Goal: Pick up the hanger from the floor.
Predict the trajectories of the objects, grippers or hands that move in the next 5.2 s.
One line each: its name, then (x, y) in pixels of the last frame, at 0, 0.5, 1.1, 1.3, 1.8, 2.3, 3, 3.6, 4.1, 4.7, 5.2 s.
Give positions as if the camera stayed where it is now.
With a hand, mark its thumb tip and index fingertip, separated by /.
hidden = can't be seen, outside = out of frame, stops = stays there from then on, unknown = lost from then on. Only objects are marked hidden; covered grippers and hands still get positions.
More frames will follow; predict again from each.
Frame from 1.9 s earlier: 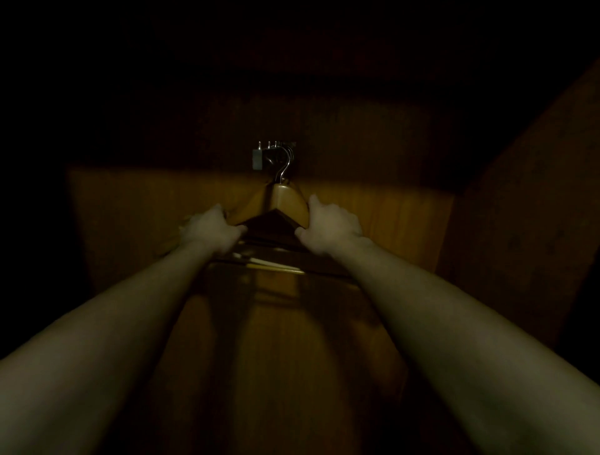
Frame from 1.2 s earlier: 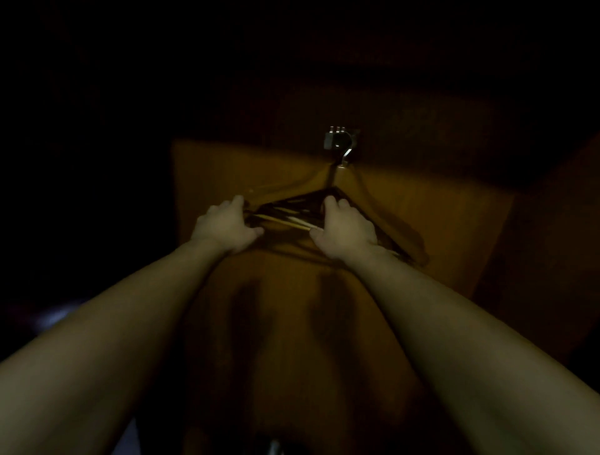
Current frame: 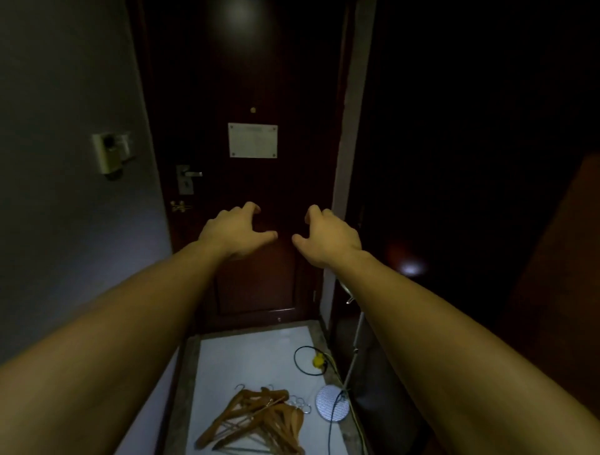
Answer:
wooden hanger: (261, 419) (261, 419) (261, 419) (261, 419) (261, 419) (261, 419) (261, 419) (261, 419) (260, 419) (258, 433) (256, 430)
left hand: (277, 232)/(256, 206) (233, 255)/(210, 236) (233, 292)/(210, 278) (227, 300)/(207, 288) (218, 317)/(202, 311) (232, 333)/(215, 335) (231, 385)/(221, 391) (239, 413)/(230, 418) (250, 412)/(242, 416) (255, 391)/(254, 402) (251, 391)/(252, 394)
right hand: (293, 234)/(309, 214) (239, 259)/(253, 243) (241, 301)/(252, 286) (235, 312)/(246, 296) (224, 327)/(235, 320) (236, 342)/(244, 337) (249, 394)/(254, 389) (262, 423)/(271, 421) (264, 430)/(273, 425) (265, 441)/(268, 434) (260, 439)/(263, 436)

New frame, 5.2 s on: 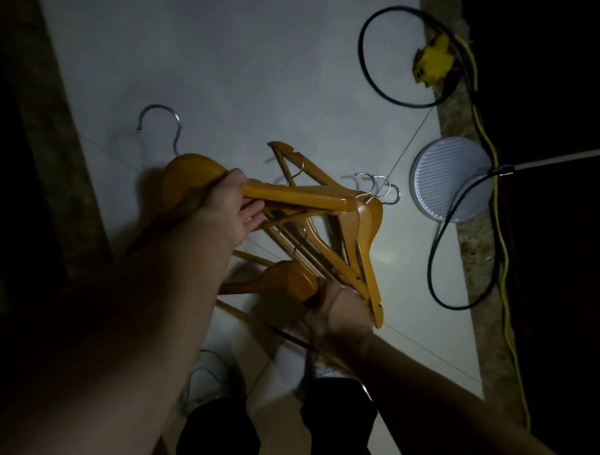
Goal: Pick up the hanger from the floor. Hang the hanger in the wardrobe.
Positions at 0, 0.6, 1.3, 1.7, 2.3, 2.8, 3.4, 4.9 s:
thick wide-shouldered wooden hanger: (197, 180) outside hidden hidden hidden hidden hidden hidden
wooden hanger: (288, 281) (350, 405) hidden hidden hidden hidden hidden hidden
right hand: (302, 308)/(307, 295) outside unknown

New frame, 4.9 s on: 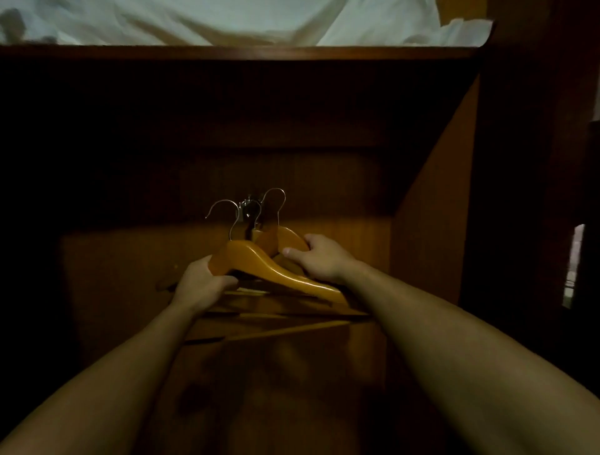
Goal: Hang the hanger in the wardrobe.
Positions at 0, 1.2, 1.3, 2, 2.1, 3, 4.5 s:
thick wide-shouldered wooden hanger: (242, 261) (233, 251) (234, 250) (267, 245) (265, 242) (255, 249) (249, 248)
wooden hanger: (280, 244) (259, 240) hidden hidden hidden hidden hidden
left hand: (238, 280)/(229, 276) (223, 269)/(217, 264) (228, 268)/(221, 263) (257, 264)/(251, 260) (255, 262)/(249, 258) (243, 265)/(231, 260) (128, 312)/(95, 288)
right hand: (280, 246)/(291, 246) (253, 225)/(259, 236) (239, 243)/(248, 248) (279, 266)/(282, 241) (278, 263)/(279, 239) (264, 267)/(268, 241) (128, 304)/(146, 282)

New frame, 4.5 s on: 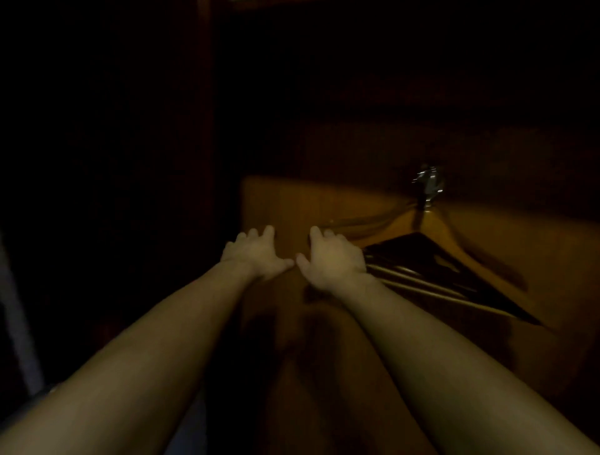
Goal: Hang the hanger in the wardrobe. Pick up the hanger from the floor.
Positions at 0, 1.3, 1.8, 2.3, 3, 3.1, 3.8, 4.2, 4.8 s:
right hand: (296, 251)/(310, 235) outside unknown

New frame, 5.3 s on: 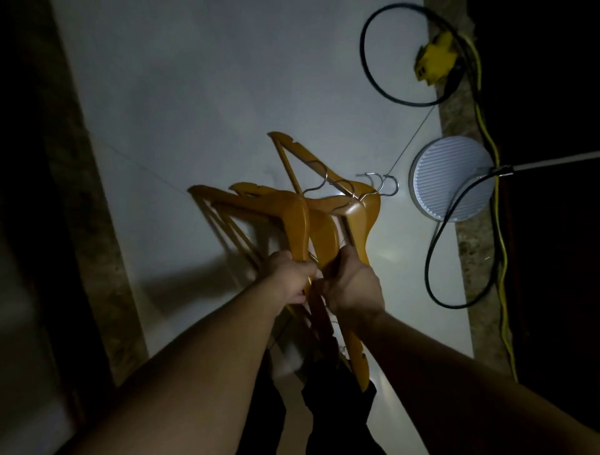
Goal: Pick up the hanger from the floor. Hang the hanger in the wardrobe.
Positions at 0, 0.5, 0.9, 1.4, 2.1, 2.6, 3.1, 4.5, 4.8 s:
wooden hanger: (289, 211) (245, 193) hidden hidden hidden hidden hidden hidden hidden
wooden hanger: (322, 230) (298, 232) hidden hidden hidden hidden hidden hidden hidden
left hand: (316, 268)/(308, 261) (285, 327)/(288, 298) unknown
right hand: (315, 275)/(330, 265) (291, 326)/(296, 300) unknown

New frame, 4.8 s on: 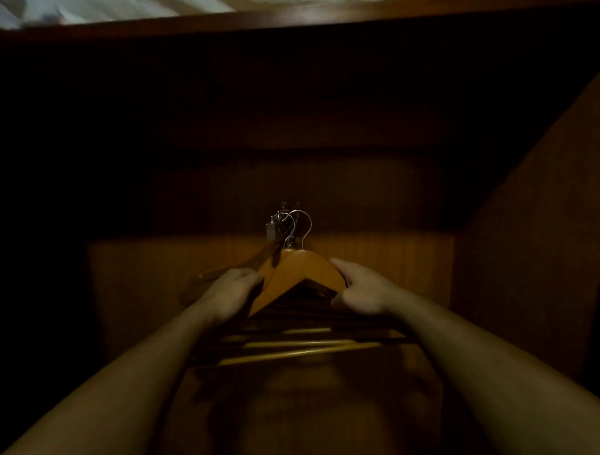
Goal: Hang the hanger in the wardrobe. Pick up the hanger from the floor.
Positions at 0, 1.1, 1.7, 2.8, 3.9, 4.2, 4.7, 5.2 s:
wooden hanger: (304, 267) (282, 274) (279, 275) hidden hidden hidden hidden hidden
left hand: (261, 270)/(270, 284) (255, 298)/(246, 280) (234, 301)/(228, 288) unknown
right hand: (329, 301)/(315, 270) (303, 306)/(305, 278) (307, 314)/(335, 288) outside unknown

